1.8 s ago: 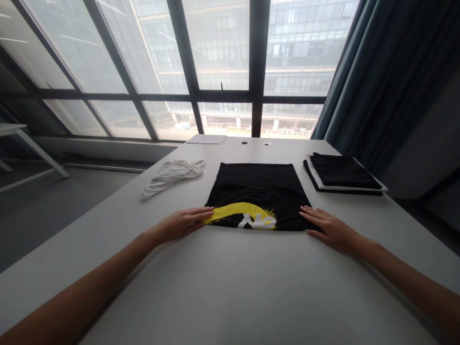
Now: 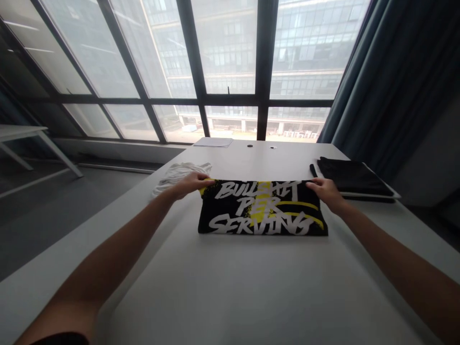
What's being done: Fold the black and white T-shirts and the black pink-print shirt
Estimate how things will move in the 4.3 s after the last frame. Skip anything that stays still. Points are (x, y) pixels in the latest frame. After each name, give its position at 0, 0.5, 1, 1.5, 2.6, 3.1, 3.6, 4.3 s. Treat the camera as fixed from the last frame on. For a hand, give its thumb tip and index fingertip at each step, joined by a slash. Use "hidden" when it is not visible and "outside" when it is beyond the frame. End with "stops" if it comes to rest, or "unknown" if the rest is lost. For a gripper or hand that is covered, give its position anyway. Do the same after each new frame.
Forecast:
right hand: (306, 185)/(305, 187) (300, 186)/(299, 188) (269, 198)/(267, 190) (275, 199)/(278, 189) (272, 204)/(271, 195) (265, 211)/(263, 200) (299, 192)/(302, 185) (273, 204)/(274, 194)

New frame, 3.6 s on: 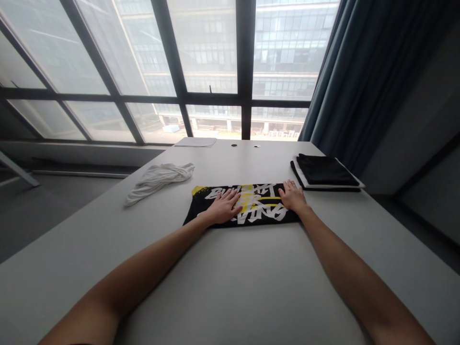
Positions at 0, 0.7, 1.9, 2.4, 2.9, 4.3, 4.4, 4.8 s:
left hand: (242, 207)/(241, 194) (231, 197)/(228, 187) unknown
right hand: (279, 188)/(282, 181) (255, 201)/(257, 191) stops

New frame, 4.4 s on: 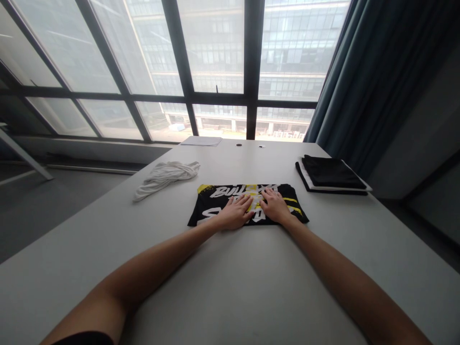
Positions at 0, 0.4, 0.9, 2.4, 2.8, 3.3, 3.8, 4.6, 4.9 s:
black T-shirt with yellow and white print: (252, 204) (252, 204) (248, 204) (249, 203) (249, 203) (264, 202) (264, 204) (278, 197) (279, 199)
left hand: (255, 211)/(255, 199) (233, 194)/(230, 186) (209, 190)/(202, 191) (218, 197)/(219, 197) (212, 196)/(217, 196) (248, 196)/(248, 175) (250, 207)/(257, 182) (255, 219)/(269, 196) (253, 221)/(273, 206)
right hand: (260, 200)/(261, 192) (260, 201)/(261, 192) (260, 201)/(261, 192) (260, 201)/(261, 192) (260, 199)/(261, 192) (249, 191)/(243, 196) (255, 195)/(255, 194) (287, 187)/(286, 184) (289, 192)/(287, 187)

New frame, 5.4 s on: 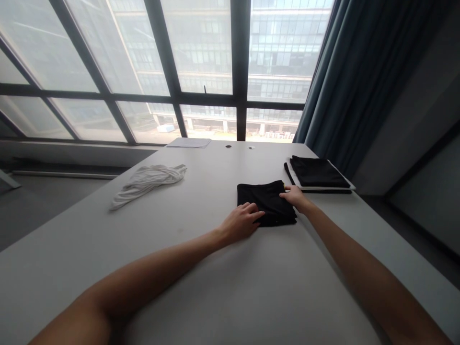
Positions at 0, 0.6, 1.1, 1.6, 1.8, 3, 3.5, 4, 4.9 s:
black T-shirt with yellow and white print: (266, 202) (265, 204) (265, 204) (265, 204) (265, 204) (265, 204) (267, 206) (272, 202) (331, 163)
left hand: (259, 224)/(265, 217) (255, 199)/(257, 189) (268, 210)/(268, 197) (271, 215)/(268, 200) (265, 203)/(265, 194) (279, 226)/(286, 221) (240, 201)/(242, 193) (255, 206)/(250, 193) (309, 167)/(306, 151)
right hand: (279, 196)/(277, 191) (259, 200)/(258, 189) (271, 191)/(270, 185) (283, 188)/(280, 183) (281, 189)/(277, 184) (289, 198)/(286, 194) (287, 201)/(288, 201) (288, 201)/(284, 195) unknown

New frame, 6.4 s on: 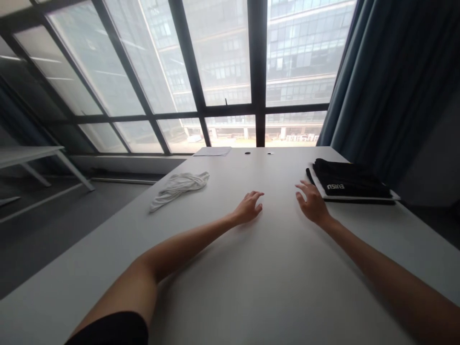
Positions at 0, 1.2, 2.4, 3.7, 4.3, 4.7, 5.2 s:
white T-shirt: (180, 187) (180, 187) (210, 189) (250, 209) (252, 209) (247, 204) (248, 205)
left hand: (261, 205)/(265, 194) (226, 202)/(228, 195) (209, 193)/(207, 192) (241, 215)/(240, 212) (231, 201)/(233, 201) (219, 194)/(218, 197) (223, 194)/(226, 193)
right hand: (298, 192)/(294, 186) (260, 221)/(258, 210) (261, 219)/(257, 210) (264, 212)/(269, 219) (266, 212)/(270, 219) (268, 210)/(269, 213) (266, 211)/(264, 203)

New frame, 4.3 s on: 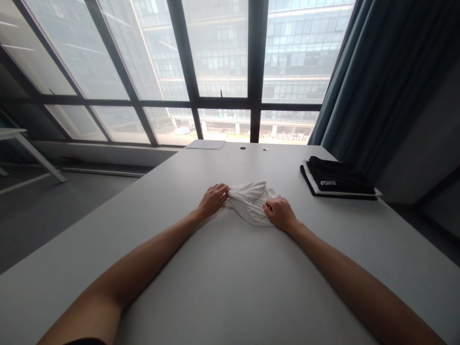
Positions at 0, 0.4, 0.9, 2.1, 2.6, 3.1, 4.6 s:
white T-shirt: (249, 202) (245, 197) (246, 199) (264, 197) (252, 196) (251, 195) (244, 188)
left hand: (230, 194)/(231, 195) (216, 188)/(215, 191) (221, 187)/(224, 186) (235, 204)/(238, 196) (212, 188)/(217, 184) (238, 207)/(243, 203) (235, 196)/(240, 195)
right hand: (264, 205)/(267, 211) (266, 203)/(266, 206) (264, 204)/(262, 197) (290, 188)/(299, 180) (264, 214)/(261, 209) (268, 203)/(267, 205) (280, 187)/(278, 188)

